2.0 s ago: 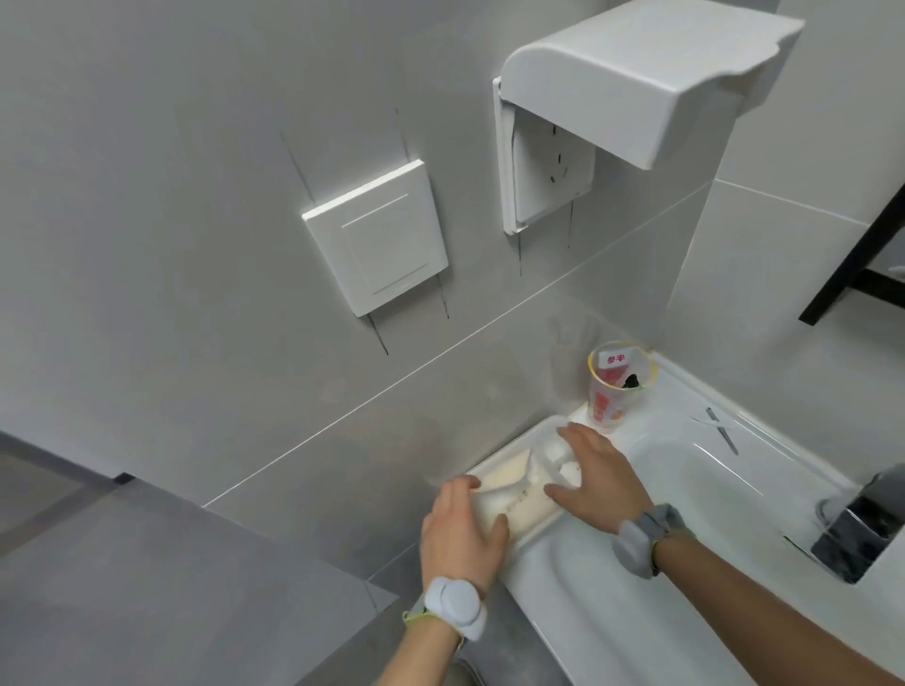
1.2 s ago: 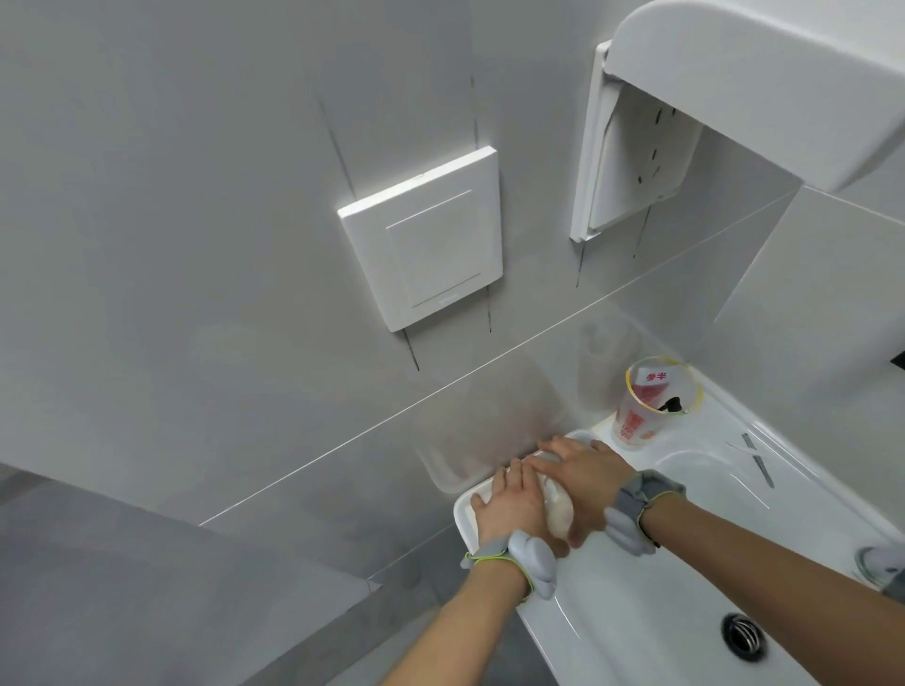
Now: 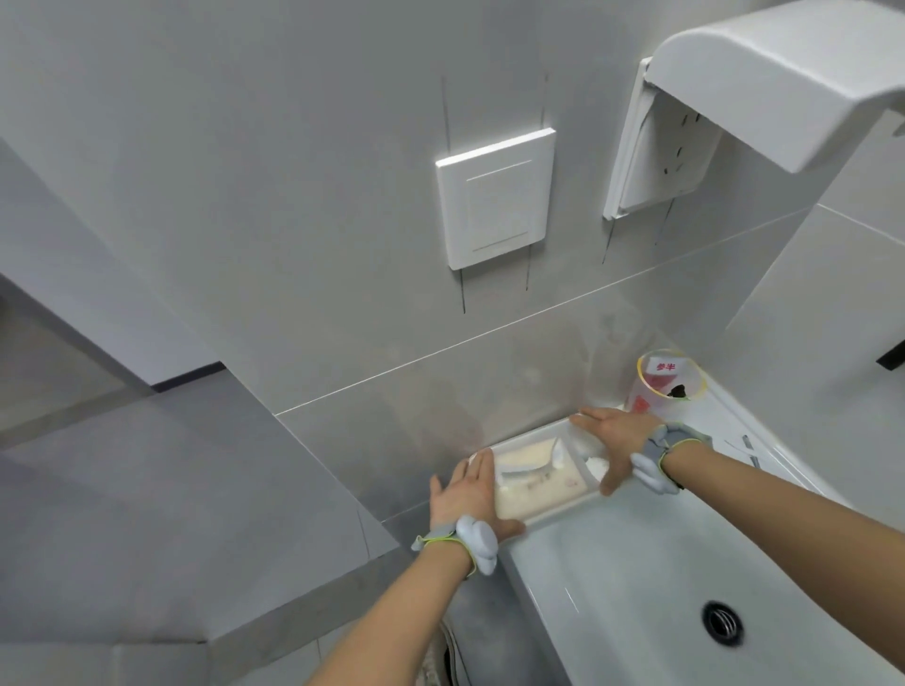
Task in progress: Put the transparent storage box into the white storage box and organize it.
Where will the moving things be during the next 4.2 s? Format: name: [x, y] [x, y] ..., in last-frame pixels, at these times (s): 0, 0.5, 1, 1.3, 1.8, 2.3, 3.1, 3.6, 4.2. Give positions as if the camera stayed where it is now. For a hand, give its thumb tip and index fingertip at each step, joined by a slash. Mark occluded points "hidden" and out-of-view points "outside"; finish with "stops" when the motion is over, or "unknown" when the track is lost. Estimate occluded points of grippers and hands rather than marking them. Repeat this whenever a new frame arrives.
translucent white storage box with tissues: [544, 474] [543, 472] [543, 472] [547, 471] [548, 468] [548, 468] [545, 467] [547, 458] [542, 454]
left hand: [521, 521]/[485, 446] [517, 524]/[483, 459] [510, 555]/[480, 471] [512, 558]/[483, 492] [519, 567]/[492, 492] [513, 567]/[493, 499] [559, 557]/[553, 494] [558, 522]/[537, 502] [562, 484]/[539, 429]
right hand: [601, 493]/[572, 411] [599, 492]/[586, 410] [599, 491]/[603, 434] [601, 485]/[616, 448] [604, 479]/[615, 435] [599, 483]/[612, 430] [557, 496]/[611, 439] [567, 496]/[597, 443] [567, 494]/[538, 427]

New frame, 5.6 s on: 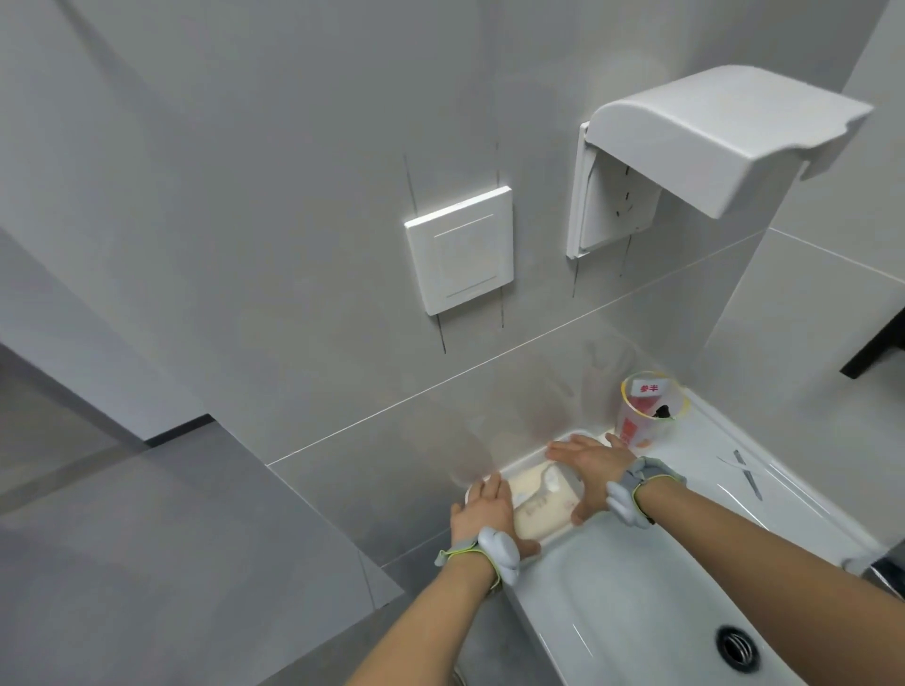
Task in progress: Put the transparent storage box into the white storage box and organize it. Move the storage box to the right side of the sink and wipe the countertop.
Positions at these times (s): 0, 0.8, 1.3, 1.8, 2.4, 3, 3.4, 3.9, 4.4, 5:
translucent white storage box with tissues: [542, 492] [540, 497] [541, 500] [541, 494] [541, 495] [531, 500] [560, 535] outside outside outside
left hand: [537, 543]/[502, 476] [510, 568]/[481, 508] [521, 587]/[492, 525] [556, 595]/[541, 528] [478, 542]/[497, 548] [453, 551]/[445, 557] [479, 519]/[476, 552] [610, 576]/[603, 614] [684, 618]/[680, 651] [734, 653]/[728, 675]
right hand: [573, 520]/[546, 444] [583, 508]/[601, 450] [584, 514]/[607, 462] [557, 520]/[608, 476] [548, 512]/[549, 543] [549, 505]/[553, 541] [579, 548]/[569, 576] outside outside outside

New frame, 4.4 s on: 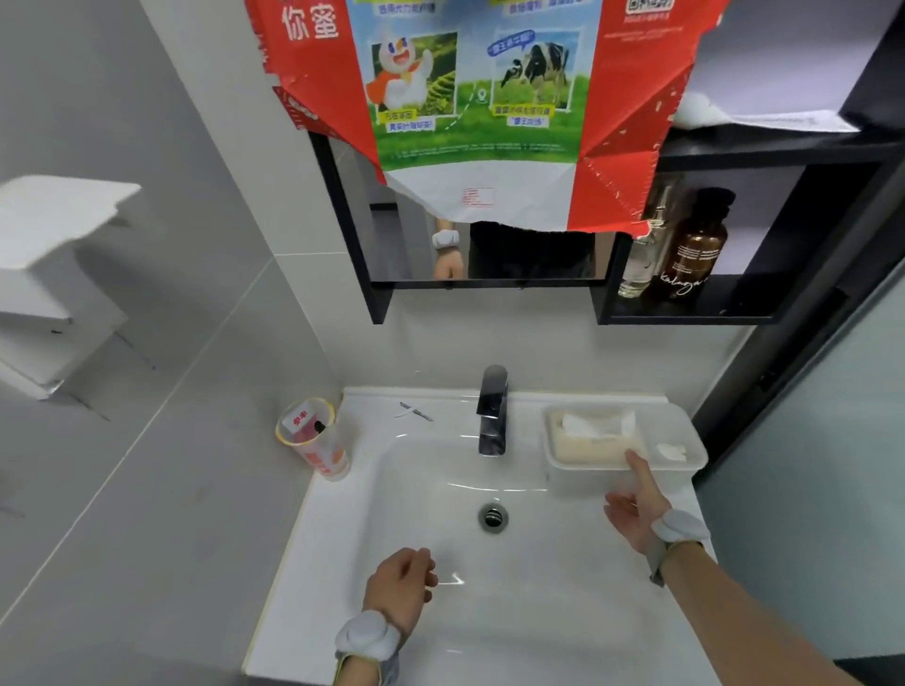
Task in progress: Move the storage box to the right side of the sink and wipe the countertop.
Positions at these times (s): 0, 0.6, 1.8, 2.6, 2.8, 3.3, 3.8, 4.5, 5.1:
translucent white storage box with tissues: [622, 443] [609, 411] [605, 419] stops
crumpled white tissue: [664, 591] [664, 591] [654, 585] [654, 585] [646, 540] [636, 505] [619, 650] [339, 650] [598, 654]
left hand: [423, 554]/[436, 577] [459, 539]/[466, 556] [433, 605]/[439, 620] [440, 597]/[448, 608] [444, 588]/[452, 600] [435, 595]/[443, 607] [372, 633]/[379, 645] [293, 674]/outside [426, 586]/[434, 596]
right hand: [623, 450]/[616, 484] [607, 417]/[601, 447] [672, 598]/[668, 585] [676, 601]/[672, 596] [675, 554]/[674, 551] [656, 513]/[652, 510] [641, 676]/[636, 672] [347, 643]/[343, 635] [614, 663]/[614, 668]

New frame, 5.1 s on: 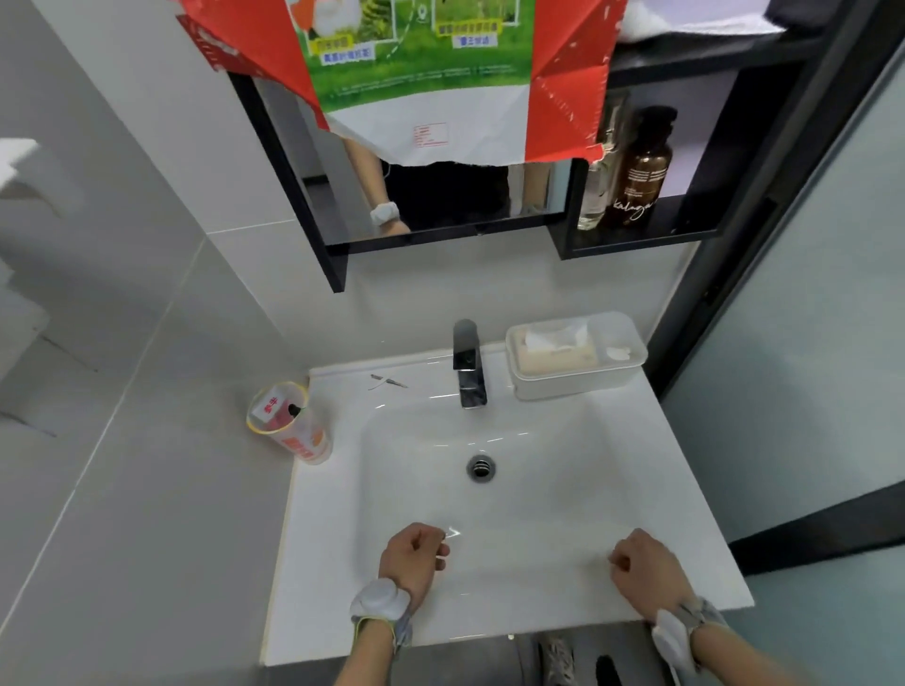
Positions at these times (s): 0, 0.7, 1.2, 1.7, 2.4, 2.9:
crumpled white tissue: [598, 563] [604, 472] [559, 522] [559, 522] [550, 509] [627, 436]
left hand: [436, 537]/[446, 544] [465, 516]/[474, 523] [418, 531]/[426, 539] [389, 600]/[400, 605] [388, 624]/[404, 621] [425, 564]/[441, 564]
right hand: [616, 565]/[616, 570] [659, 473]/[648, 478] [616, 540]/[612, 548] [569, 535]/[575, 534] [552, 499]/[559, 514] [648, 437]/[652, 445]

